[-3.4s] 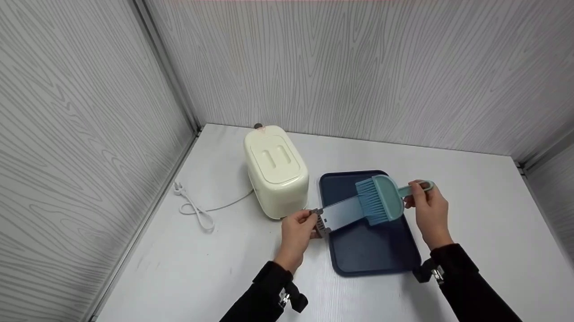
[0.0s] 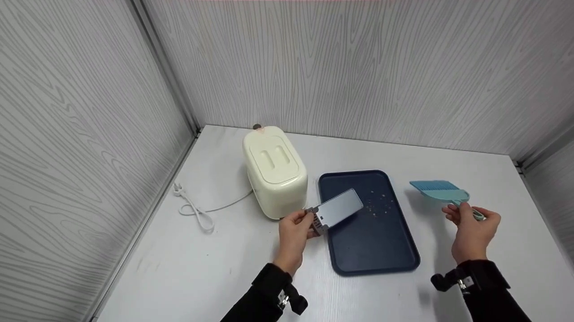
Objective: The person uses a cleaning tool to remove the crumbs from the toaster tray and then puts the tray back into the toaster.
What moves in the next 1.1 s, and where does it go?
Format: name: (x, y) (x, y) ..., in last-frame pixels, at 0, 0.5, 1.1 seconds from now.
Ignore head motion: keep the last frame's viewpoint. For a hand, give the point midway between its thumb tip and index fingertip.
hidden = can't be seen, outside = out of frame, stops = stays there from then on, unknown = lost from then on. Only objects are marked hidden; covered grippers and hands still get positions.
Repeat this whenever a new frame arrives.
teal hand brush: (447, 194) (447, 203) (443, 209)
right hand: (465, 200) (460, 210) (453, 229)

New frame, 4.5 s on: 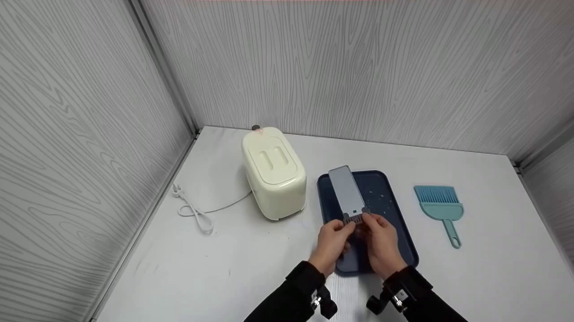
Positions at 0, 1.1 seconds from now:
metal crumb tray with gray handle: (347, 194) (343, 208)
left hand: (347, 222) (283, 159)

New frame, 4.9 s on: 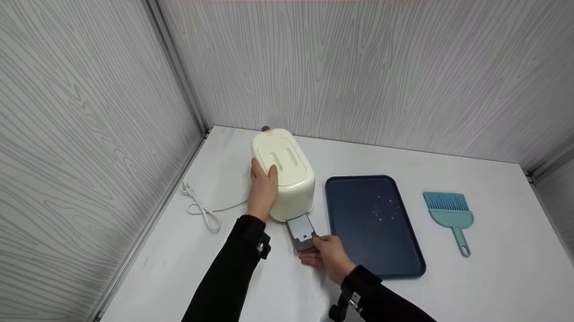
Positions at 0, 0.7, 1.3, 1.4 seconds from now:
right hand: (308, 236) (303, 229) (301, 221) (300, 220)

